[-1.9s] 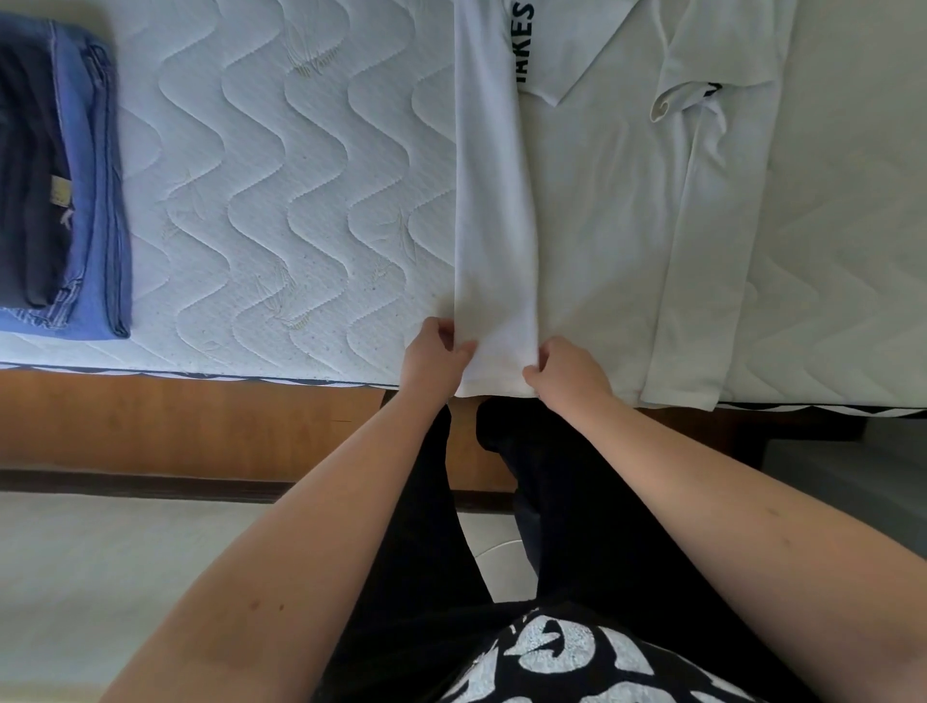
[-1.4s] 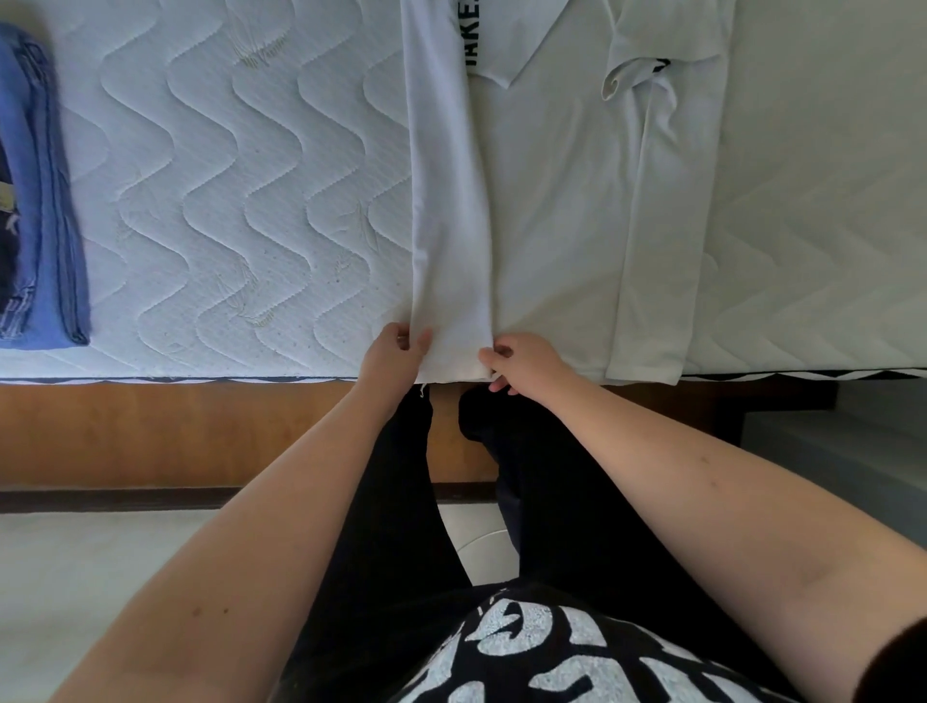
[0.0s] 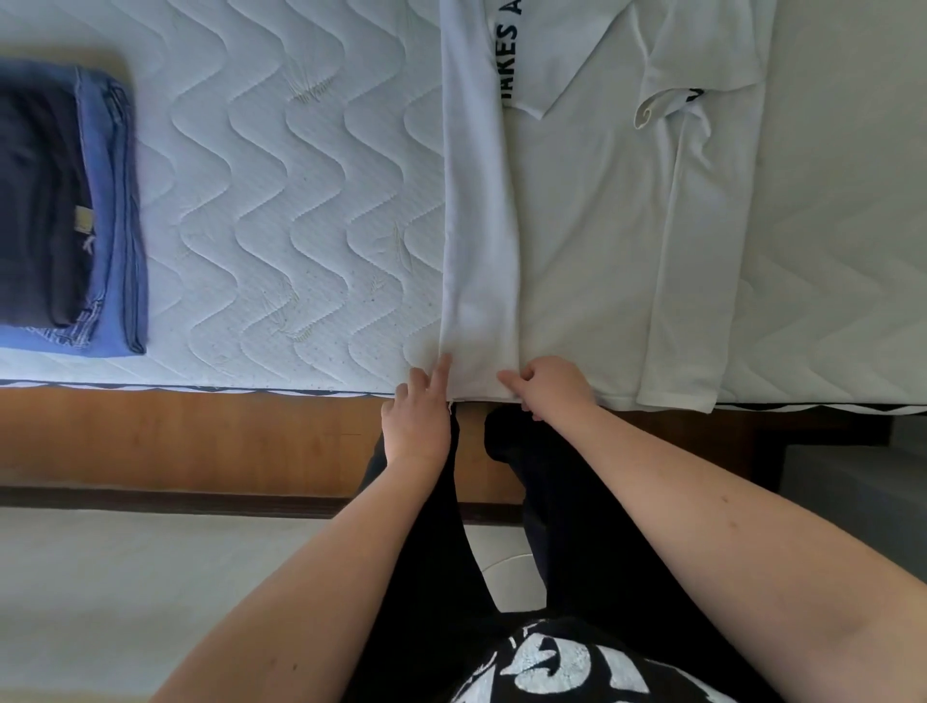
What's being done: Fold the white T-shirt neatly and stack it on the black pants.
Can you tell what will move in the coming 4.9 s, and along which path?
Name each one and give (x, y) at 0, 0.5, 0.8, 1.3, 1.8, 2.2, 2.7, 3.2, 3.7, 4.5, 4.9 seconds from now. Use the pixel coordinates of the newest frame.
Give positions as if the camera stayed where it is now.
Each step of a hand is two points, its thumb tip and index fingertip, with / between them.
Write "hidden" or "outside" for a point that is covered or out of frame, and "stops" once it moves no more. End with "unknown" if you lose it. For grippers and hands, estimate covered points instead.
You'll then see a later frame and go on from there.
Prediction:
white T-shirt with black lettering: (601, 159) (600, 138) (600, 133) (597, 114) (603, 106) (607, 107) (609, 93) (608, 105) (602, 126) (600, 128) (598, 149)
left hand: (435, 405)/(440, 350) (467, 234)/(473, 195) (486, 211)/(470, 122) (488, 221)/(468, 130) (470, 147)/(470, 122) outside outside (465, 38)/(435, 41) (443, 99)/(449, 109) (470, 193)/(470, 196) (474, 264)/(475, 269)
right hand: (498, 370)/(521, 397) (527, 187)/(527, 178) (475, 123)/(486, 160) (505, 70)/(534, 67) (578, 35)/(590, 47) outside outside outside/(638, 14) (548, 74)/(573, 74) (505, 198)/(514, 206) (495, 289)/(495, 293)

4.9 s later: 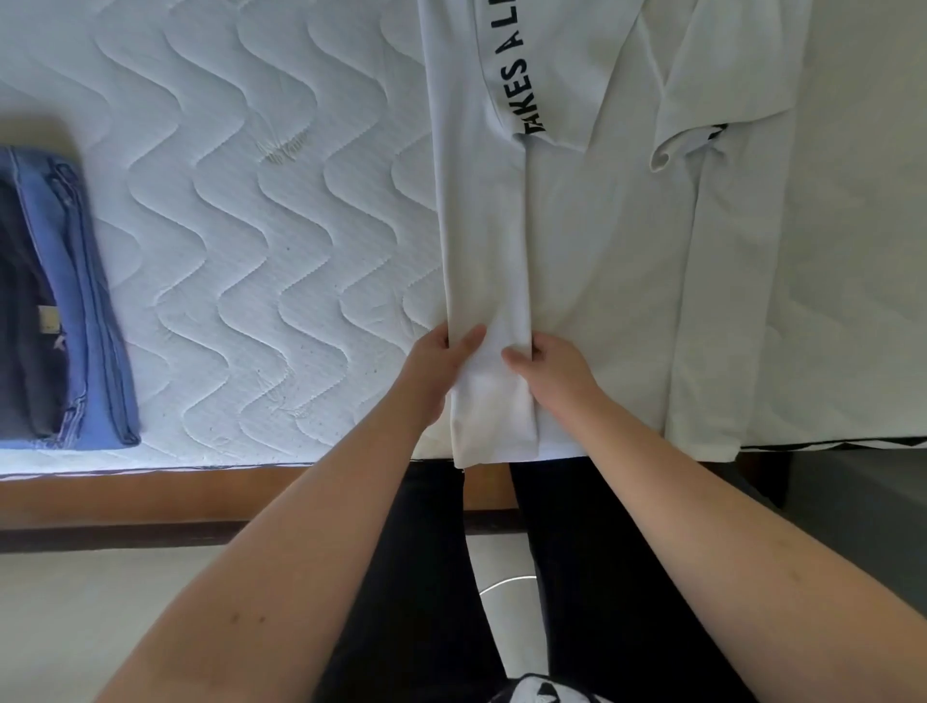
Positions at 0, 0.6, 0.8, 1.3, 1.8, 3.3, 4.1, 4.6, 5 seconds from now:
white T-shirt with black lettering: (611, 196) (611, 193) (614, 183) (614, 161) (615, 160) (617, 143) (619, 144) (617, 147) (615, 151)
left hand: (481, 328)/(481, 325) (484, 446)/(469, 453) (455, 379)/(425, 398) (515, 83)/(509, 15) (521, 3)/outside outside (530, 33)/outside (535, 54)/outside (535, 66)/outside
right hand: (505, 352)/(505, 351) (524, 444)/(535, 454) (540, 369)/(560, 385) (591, 49)/(616, 22) outside (561, 96)/(600, 26) (594, 118)/(607, 74) (581, 147)/(583, 106) outside

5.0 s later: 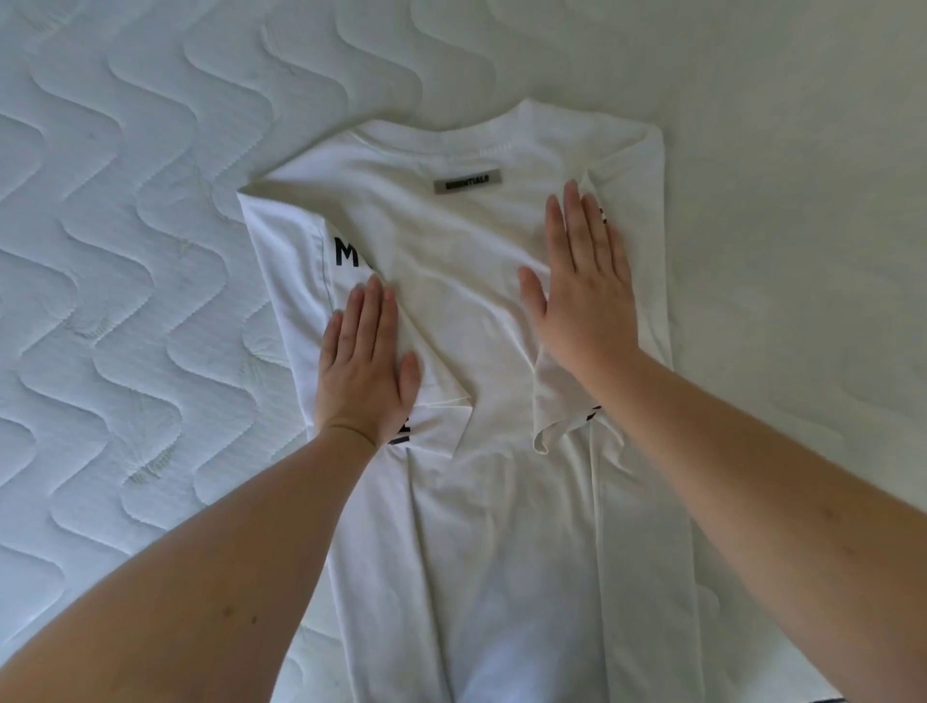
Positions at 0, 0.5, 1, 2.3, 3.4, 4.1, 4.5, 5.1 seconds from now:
white T-shirt with black lettering: (495, 435) (489, 410) (492, 408) (507, 482) (501, 488) outside outside outside
left hand: (406, 350)/(378, 290) (406, 350)/(377, 292) (412, 352)/(384, 291) (481, 461)/(452, 400) outside outside outside outside
right hand: (530, 265)/(564, 203) (530, 244)/(565, 182) (531, 245)/(566, 181) (546, 461)/(572, 399) outside/(670, 683) outside outside outside

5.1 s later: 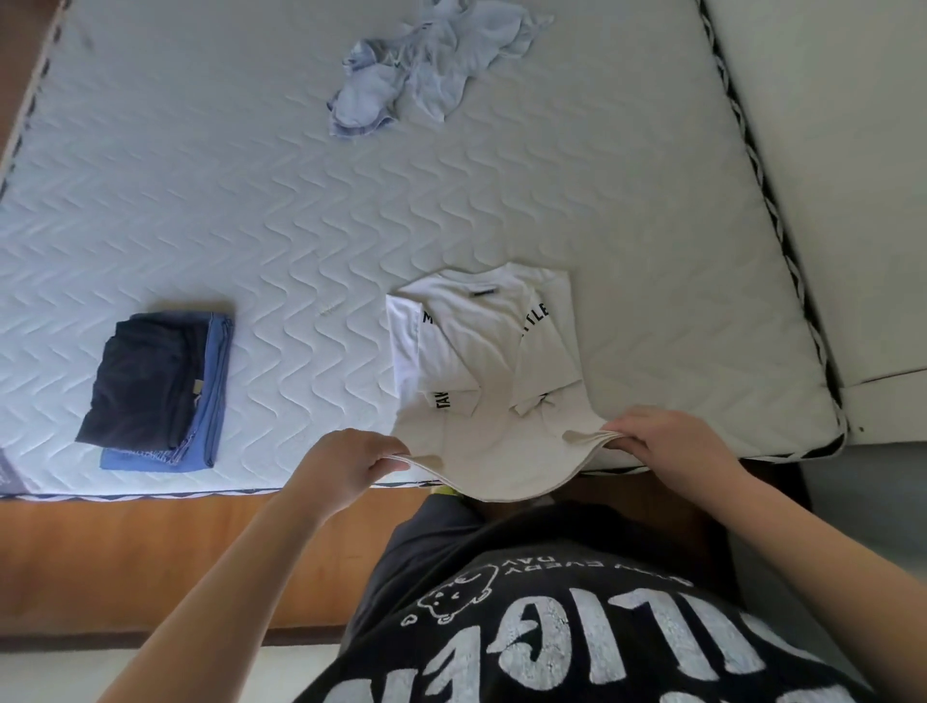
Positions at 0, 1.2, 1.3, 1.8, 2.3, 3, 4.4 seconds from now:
white T-shirt with black lettering: (490, 384) (479, 323) (480, 326) (486, 344) (485, 343) (483, 326) (468, 255)
left hand: (405, 455)/(409, 452) (404, 287)/(426, 292) (410, 282)/(427, 285) (421, 287)/(430, 282) (427, 287)/(428, 275) (426, 279)/(421, 279) (402, 318)/(386, 316)
right hand: (607, 437)/(601, 430) (542, 277)/(531, 280) (539, 271)/(530, 274) (539, 272)/(535, 270) (534, 274)/(534, 266) (531, 269)/(533, 260) (548, 316)/(556, 319)

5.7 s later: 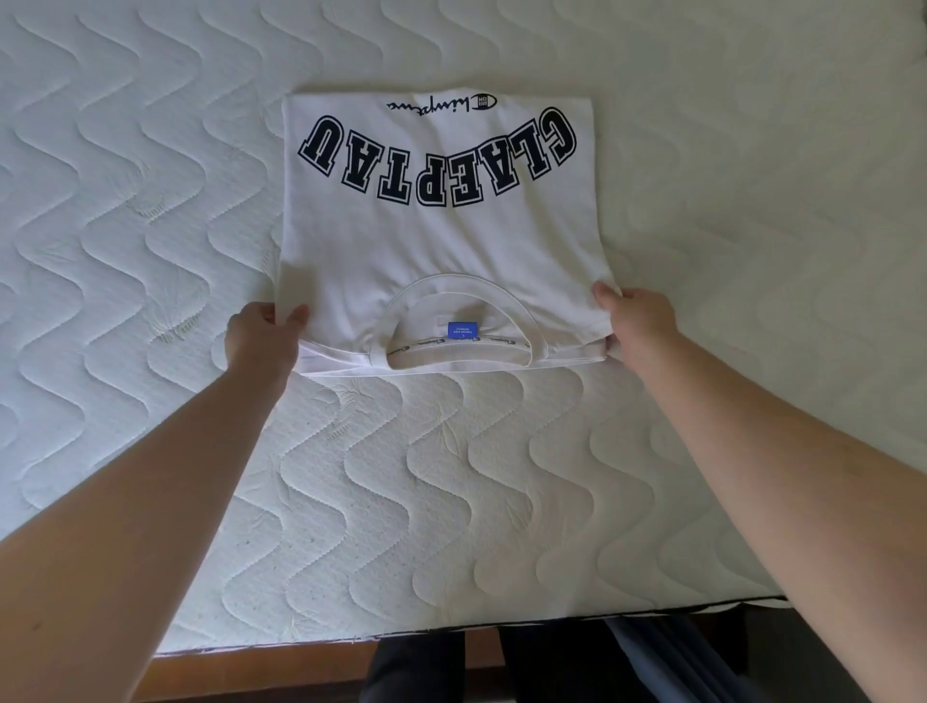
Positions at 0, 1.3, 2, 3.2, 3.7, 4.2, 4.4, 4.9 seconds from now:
white T-shirt with black lettering: (443, 232) (447, 233) (447, 232) (446, 325) (442, 323) (442, 323) (446, 331) (453, 326)
left hand: (302, 304)/(285, 311) (362, 343)/(371, 351) (328, 322)/(312, 335) (286, 350)/(272, 352) (301, 446)/(297, 429) (387, 514)/(384, 500) (429, 500)/(411, 510) (482, 498)/(479, 505)
right hand: (596, 281)/(596, 303) (557, 332)/(556, 329) (569, 304)/(582, 325) (469, 497)/(484, 511) (465, 442)/(471, 462) (325, 384)/(301, 393) (307, 361)/(264, 372) (315, 360)/(277, 305)

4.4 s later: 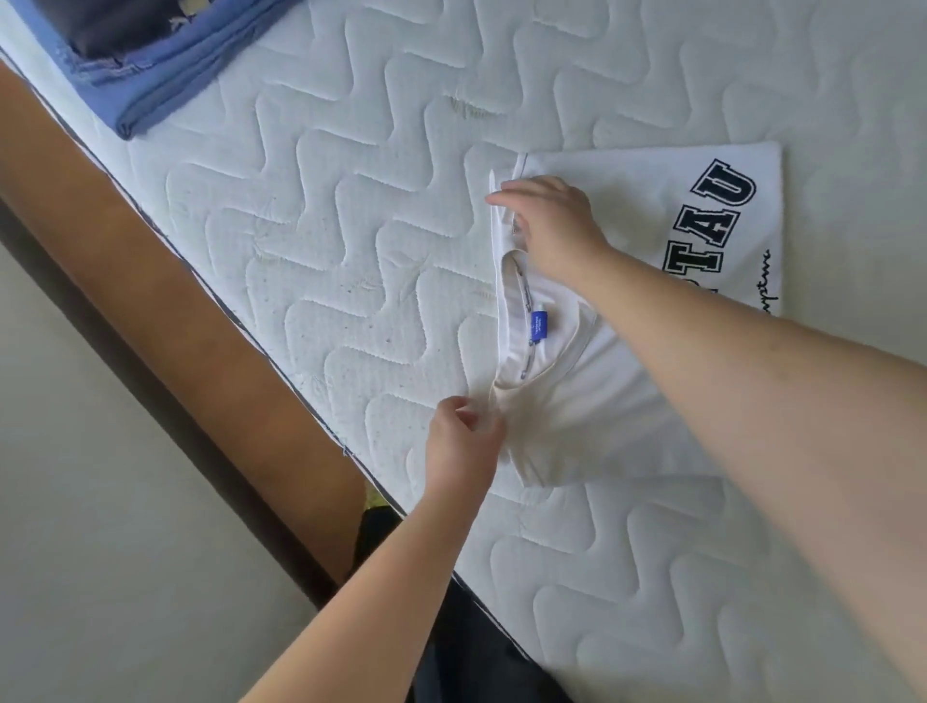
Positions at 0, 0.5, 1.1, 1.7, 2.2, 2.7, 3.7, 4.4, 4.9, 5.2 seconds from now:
white T-shirt with black lettering: (637, 319) (636, 323) (635, 323) (582, 289) (460, 361) outside hidden hidden hidden hidden
left hand: (500, 409)/(474, 402) (534, 452)/(523, 454) (597, 467)/(580, 462) (453, 357)/(472, 334) (222, 442)/(226, 347) unknown
right hand: (532, 227)/(495, 201) (525, 234)/(541, 171) (593, 243)/(599, 210) (732, 241)/(741, 202) (672, 369)/(679, 335) unknown

